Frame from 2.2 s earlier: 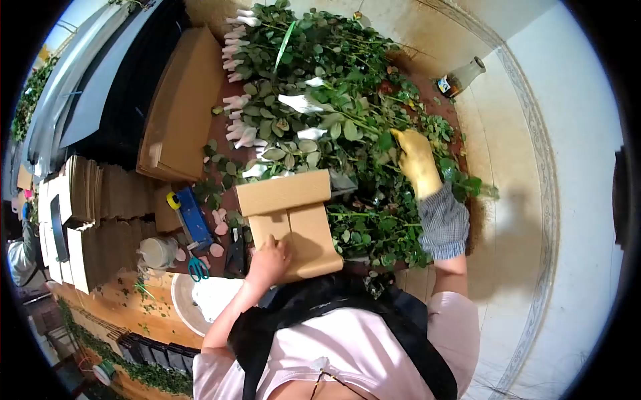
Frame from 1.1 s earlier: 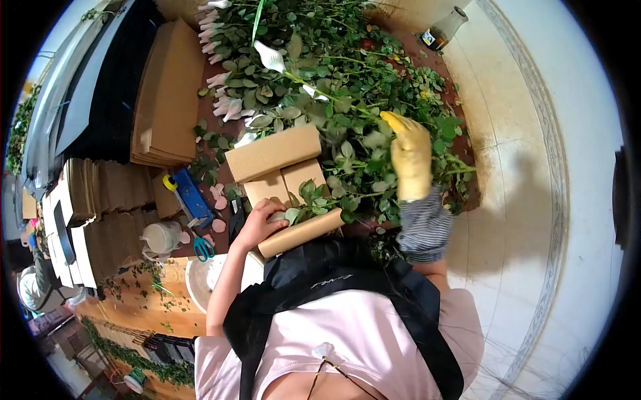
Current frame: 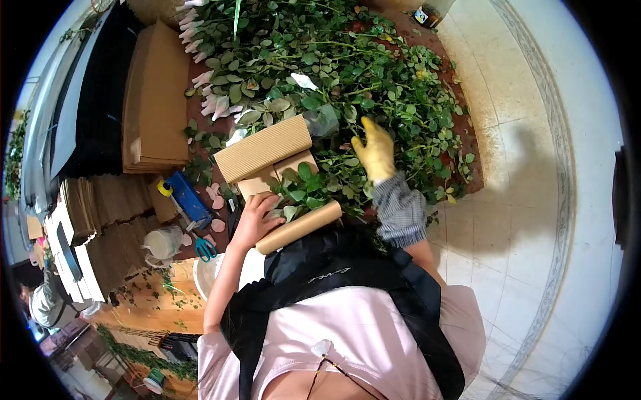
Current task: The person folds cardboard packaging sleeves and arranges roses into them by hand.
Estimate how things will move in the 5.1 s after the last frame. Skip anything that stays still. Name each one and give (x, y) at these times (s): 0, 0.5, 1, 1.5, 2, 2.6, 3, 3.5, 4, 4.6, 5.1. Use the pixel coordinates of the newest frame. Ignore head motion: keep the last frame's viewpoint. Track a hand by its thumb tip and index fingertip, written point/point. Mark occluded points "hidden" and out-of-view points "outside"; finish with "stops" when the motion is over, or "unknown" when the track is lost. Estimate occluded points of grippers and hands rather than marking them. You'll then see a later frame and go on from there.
long-stemmed rose: (363, 118) (360, 195) (352, 179) (481, 137) (359, 159) (342, 163) (334, 136) hidden hidden hidden hidden
long-stemmed rose: hidden hidden hidden hidden hidden hidden hidden (292, 53) (321, 135) (344, 163) hidden
right hand: (358, 135)/(366, 121) (350, 187)/(339, 181) (362, 169)/(354, 155) (456, 144)/(453, 118) (341, 170)/(328, 160) (340, 172)/(338, 159) (345, 126)/(344, 116) (293, 52)/(295, 48) (359, 121)/(349, 115) (373, 142)/(368, 131) (304, 41)/(305, 39)

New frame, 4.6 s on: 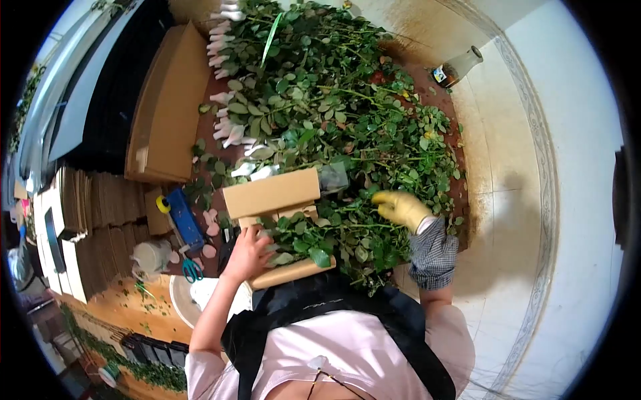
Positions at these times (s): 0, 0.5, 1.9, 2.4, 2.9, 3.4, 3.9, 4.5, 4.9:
long-stemmed rose: hidden (322, 91) (336, 209) (335, 216) hidden hidden hidden hidden hidden
long-stemmed rose: hidden hidden hidden hidden (311, 103) (334, 109) (340, 231) (326, 215) (342, 220)
left hand: (270, 254)/(268, 242) (272, 253)/(268, 242) (270, 254)/(263, 238) (271, 252)/(265, 229) stops
right hand: (376, 204)/(373, 192) (328, 86)/(330, 84) (366, 209)/(365, 206) (347, 215)/(341, 199) (314, 106)/(310, 106) (359, 112)/(357, 110) (378, 199)/(375, 190) (330, 226)/(328, 204) (337, 225)/(339, 218)

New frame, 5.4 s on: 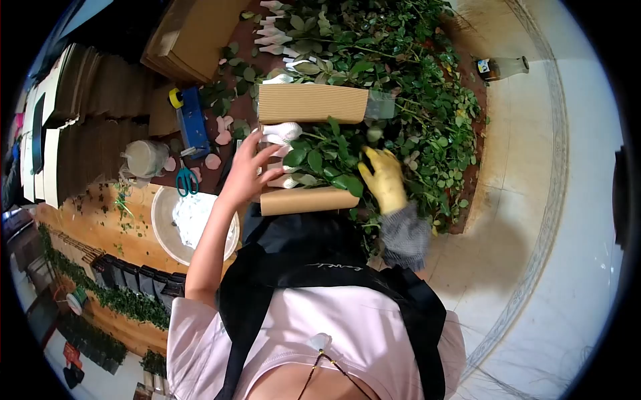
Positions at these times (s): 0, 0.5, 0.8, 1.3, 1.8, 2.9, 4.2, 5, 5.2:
white mesh bud cover: hidden (282, 133) (282, 133) (282, 133) (282, 133) (254, 176) hidden hidden hidden
left hand: (277, 170)/(277, 149) (279, 183)/(267, 184) (259, 172)/(260, 176) (253, 161)/(256, 165) (273, 145)/(268, 146) (252, 159)/(253, 161) (267, 158)/(269, 157) (292, 176)/(286, 176) (290, 177)/(283, 176)
right hand: (362, 165)/(365, 150) (306, 180)/(312, 177) (312, 178)/(312, 173) (316, 169)/(314, 166) (309, 153)/(312, 156) (309, 146)/(317, 146) (292, 183)/(301, 165) (302, 150)/(304, 142) (298, 149)/(305, 150)

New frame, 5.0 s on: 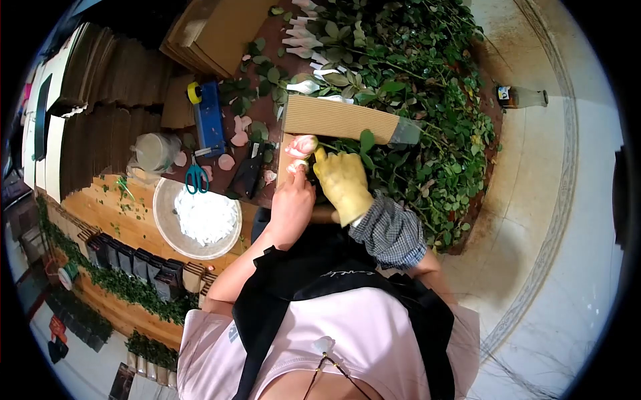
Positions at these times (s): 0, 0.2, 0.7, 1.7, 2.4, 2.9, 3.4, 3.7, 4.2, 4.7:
corrugated cardboard sleeve: (330, 155) (330, 155) (330, 155) (331, 164) (325, 168) (329, 167) (329, 168) (324, 164) (335, 152) (333, 153)
long-stemmed rose: hidden hidden hidden hidden hidden hidden hidden hidden (434, 132) (468, 128)
small cardboard insert: hidden hidden hidden hidden (179, 103) (159, 81) (306, 170) (302, 174) (310, 163) (312, 163)
left hand: (309, 191)/(303, 190) (308, 192)/(301, 190) (312, 161)/(301, 144) (308, 164)/(297, 146) (170, 96)/(167, 95) (175, 99)/(137, 88) (305, 165)/(289, 171) (299, 167)/(282, 166) (312, 214)/(316, 192) (314, 217)/(320, 188)
right hand: (323, 166)/(325, 158) (318, 164)/(325, 164) (323, 173)/(326, 159) (353, 249)/(340, 236) (327, 181)/(316, 137) (326, 182)/(319, 140) (325, 172)/(327, 161) (320, 178)/(318, 153) (434, 136)/(435, 128) (484, 137)/(486, 125)

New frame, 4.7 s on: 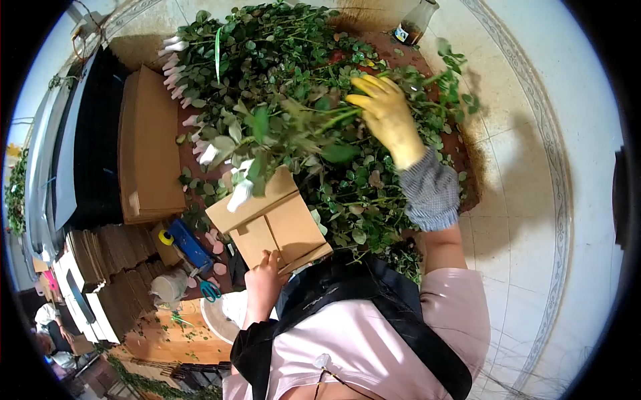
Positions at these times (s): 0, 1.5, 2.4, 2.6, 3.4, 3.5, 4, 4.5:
long-stemmed rose: (340, 118) (332, 244) (339, 232) (338, 231) (338, 246) (337, 242) (335, 242) (331, 243)
long-stemmed rose: hidden hidden (332, 153) (337, 151) (343, 221) (340, 217) (334, 220) (330, 220)
left hand: (286, 276)/(274, 254) (271, 272)/(276, 264) (276, 269)/(272, 254) (275, 270)/(269, 249) stops
right hand: (363, 109)/(352, 99) (344, 175)/(348, 166) (350, 148)/(352, 141) (339, 148)/(337, 147) (347, 225)/(336, 214) (339, 186)/(330, 167) (314, 81)/(314, 82) (286, 116)/(285, 108)

